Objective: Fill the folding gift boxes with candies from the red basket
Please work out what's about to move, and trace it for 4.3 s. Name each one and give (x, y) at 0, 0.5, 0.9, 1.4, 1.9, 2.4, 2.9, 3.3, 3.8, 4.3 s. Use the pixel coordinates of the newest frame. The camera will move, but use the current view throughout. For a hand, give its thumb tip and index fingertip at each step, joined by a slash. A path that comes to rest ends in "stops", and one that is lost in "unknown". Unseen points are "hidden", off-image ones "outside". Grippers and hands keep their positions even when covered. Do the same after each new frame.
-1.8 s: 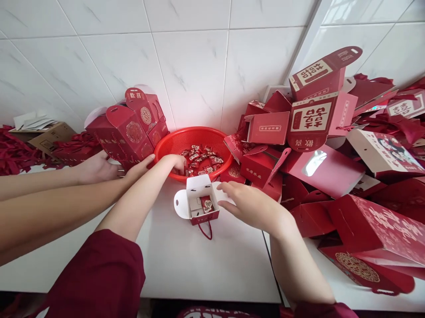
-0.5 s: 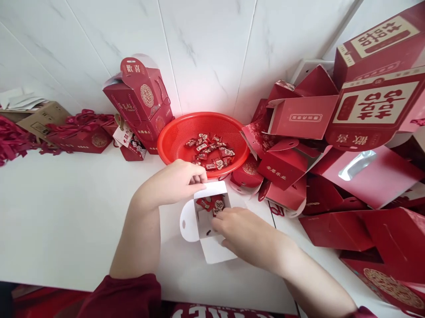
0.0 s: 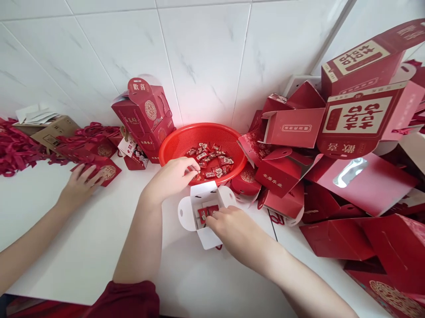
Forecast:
left hand: (192, 172)/(198, 172) (209, 151)/(207, 142) (202, 154)/(206, 148) unknown
right hand: (231, 232)/(217, 234) (213, 230)/(216, 233) (216, 218)/(220, 222) (217, 216)/(221, 220) (220, 213)/(222, 218) (221, 212)/(223, 216) (222, 209)/(226, 215) (224, 209)/(227, 213) (237, 197)/(239, 201) (236, 198)/(237, 200)

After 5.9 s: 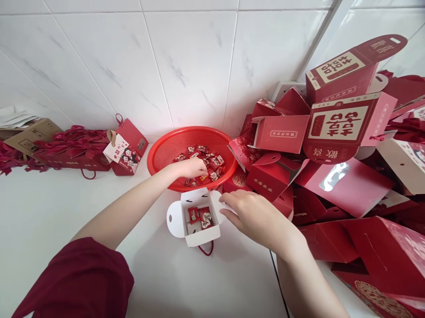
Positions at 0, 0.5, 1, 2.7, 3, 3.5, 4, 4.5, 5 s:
red wrapped candy with white label: hidden hidden hidden hidden (198, 172) (205, 193) hidden hidden hidden
left hand: (207, 174)/(200, 179) (199, 161)/(194, 149) (200, 179)/(197, 173) (189, 193)/(196, 189) stops
right hand: (226, 207)/(224, 206) (225, 209)/(223, 207) (226, 208)/(224, 207) (204, 171)/(205, 166) (205, 168)/(198, 166) (218, 190)/(209, 185) (206, 162)/(207, 160) (210, 176)/(209, 169) (205, 169)/(205, 167)

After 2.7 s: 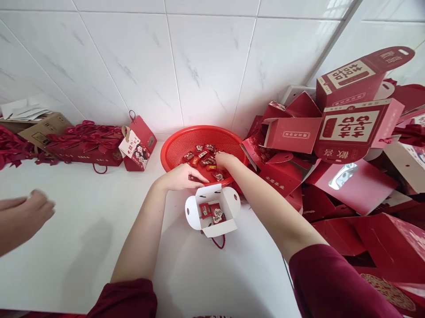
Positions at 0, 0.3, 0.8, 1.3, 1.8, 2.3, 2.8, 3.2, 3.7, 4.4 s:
red hexagonal gift box with cord handle: (212, 212) (212, 212) (212, 212) (212, 212) (212, 212) (212, 212) (212, 212) (212, 212) (218, 221) (220, 224)
red wrapped candy with white label: hidden (215, 167) (227, 185) hidden hidden hidden hidden hidden hidden hidden
left hand: (204, 187)/(210, 184) (204, 187)/(211, 183) (204, 187)/(210, 182) (204, 187)/(211, 183) (204, 186)/(211, 183) (205, 187)/(211, 183) (205, 185)/(209, 181) (185, 184)/(181, 191) (195, 208)/(211, 207) (190, 237)/(211, 215)
right hand: (214, 167)/(215, 163) (222, 162)/(215, 160) (239, 182)/(231, 177) (217, 158)/(217, 157) (221, 173)/(219, 166) (217, 165)/(216, 163) (243, 192)/(236, 191) (251, 208)/(245, 201) (240, 222)/(246, 197) (235, 226)/(227, 217)

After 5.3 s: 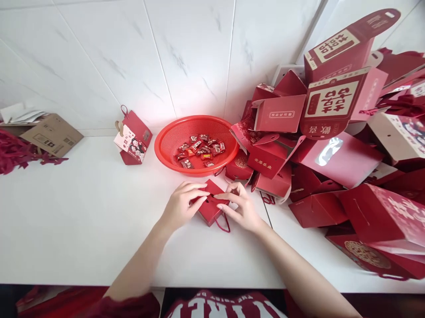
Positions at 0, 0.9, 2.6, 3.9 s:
red hexagonal gift box with cord handle: (211, 203) (147, 188) hidden (140, 133)
left hand: (204, 198)/(211, 194) (157, 195)/(156, 178) unknown
right hand: (219, 206)/(215, 198) (215, 218)/(208, 217) (214, 214)/(208, 213) (214, 210)/(208, 211)

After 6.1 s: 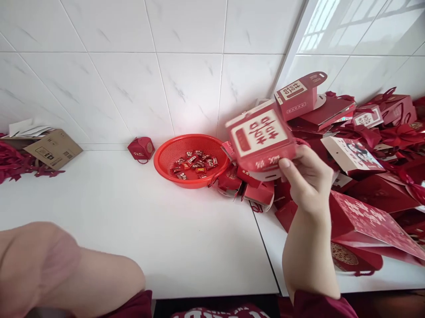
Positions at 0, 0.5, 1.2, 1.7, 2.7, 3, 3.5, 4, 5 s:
red gift box with cream double-happiness panel: (262, 140) (217, 210) (205, 204) (210, 209) (219, 214) (220, 213) (212, 207) (207, 204) (211, 203)
right hand: (283, 160)/(282, 166) (211, 202)/(212, 204) (210, 212)/(206, 206) (210, 206)/(211, 208) (230, 204)/(231, 208) (230, 202)/(228, 203) (225, 200)/(223, 199) (214, 204)/(218, 206) (198, 218)/(211, 224)

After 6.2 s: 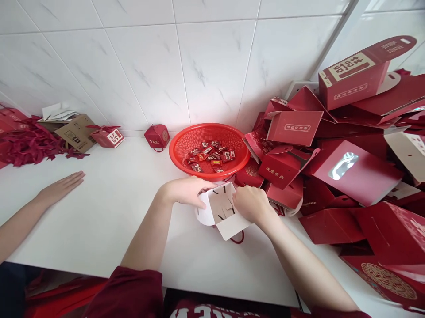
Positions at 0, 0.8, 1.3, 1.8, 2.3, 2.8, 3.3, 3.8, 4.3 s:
red gift box with cream double-happiness panel: (224, 208) (218, 204) (214, 203) stops
dark red wrapped candy with cartoon print: hidden hidden hidden hidden (196, 165) (206, 171) (214, 209) stops
right hand: (237, 193)/(240, 201) (233, 194)/(239, 202) (249, 180)/(257, 196) (252, 182)/(258, 189) (249, 185)/(254, 191) (247, 188)/(251, 193) (241, 177)/(240, 184) (212, 138)/(210, 131) (215, 156)/(217, 153)

